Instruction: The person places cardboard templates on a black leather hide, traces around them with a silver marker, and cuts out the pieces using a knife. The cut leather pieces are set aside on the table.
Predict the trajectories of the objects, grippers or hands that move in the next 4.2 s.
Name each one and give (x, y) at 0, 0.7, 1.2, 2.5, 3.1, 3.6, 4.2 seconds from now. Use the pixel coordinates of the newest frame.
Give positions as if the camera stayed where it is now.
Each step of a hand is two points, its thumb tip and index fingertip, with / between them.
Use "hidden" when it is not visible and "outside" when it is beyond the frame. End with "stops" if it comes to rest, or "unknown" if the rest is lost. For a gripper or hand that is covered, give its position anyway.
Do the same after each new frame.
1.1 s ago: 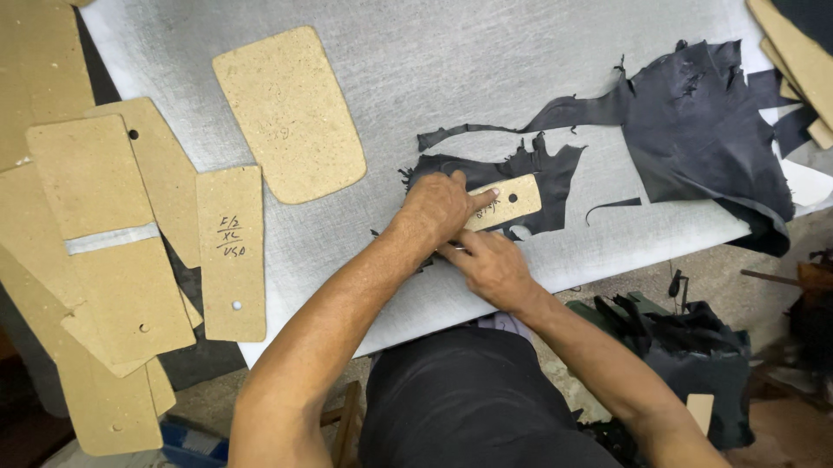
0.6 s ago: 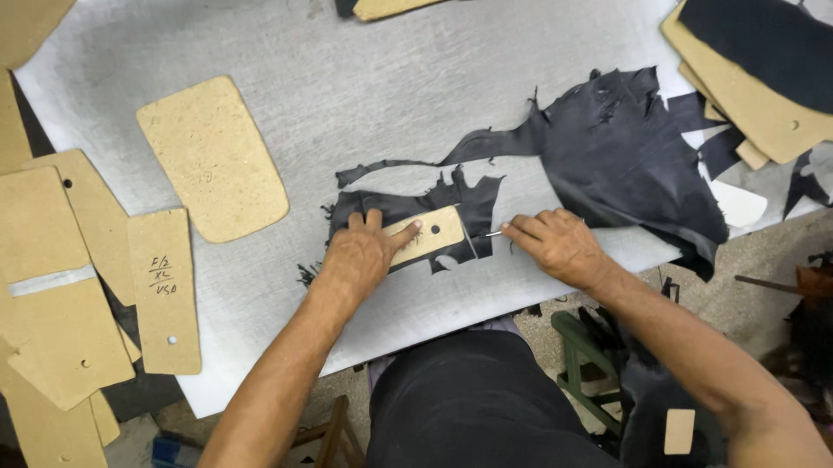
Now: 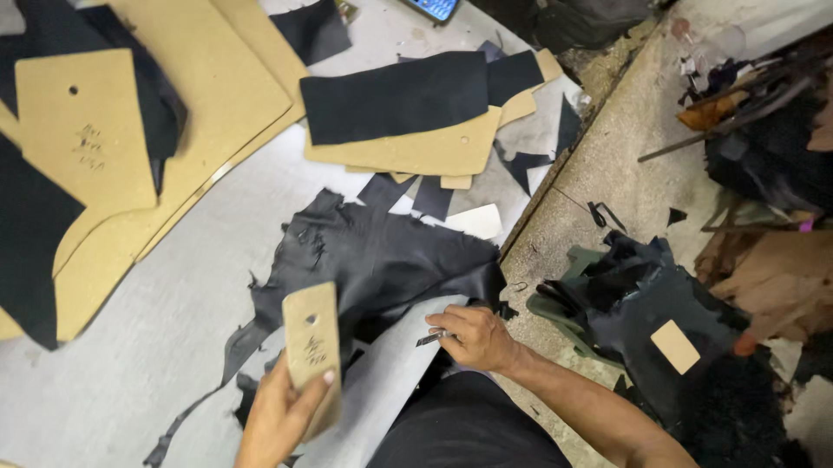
small rectangular cardboard template with hole: (312, 354) (407, 107) stops
black leather hide: (371, 266) (379, 275) (379, 251) (397, 244) outside (248, 465) outside
metal cutting knife: (433, 338) (471, 323) (408, 142) (499, 226) (274, 350) (328, 274) (333, 203)
black leather offcut: (247, 396) (245, 410) (243, 420) hidden hidden hidden hidden
left hand: (327, 374)/(320, 345) (356, 237)/(334, 230) (226, 460)/(216, 461) (335, 269)/(313, 265) outside outside (291, 448)/(287, 434)
right hand: (441, 334)/(431, 320) (453, 311)/(441, 299) (419, 146)/(408, 133) (484, 239)/(496, 226) (266, 353)/(253, 351) (324, 277)/(307, 267) (335, 206)/(324, 198)

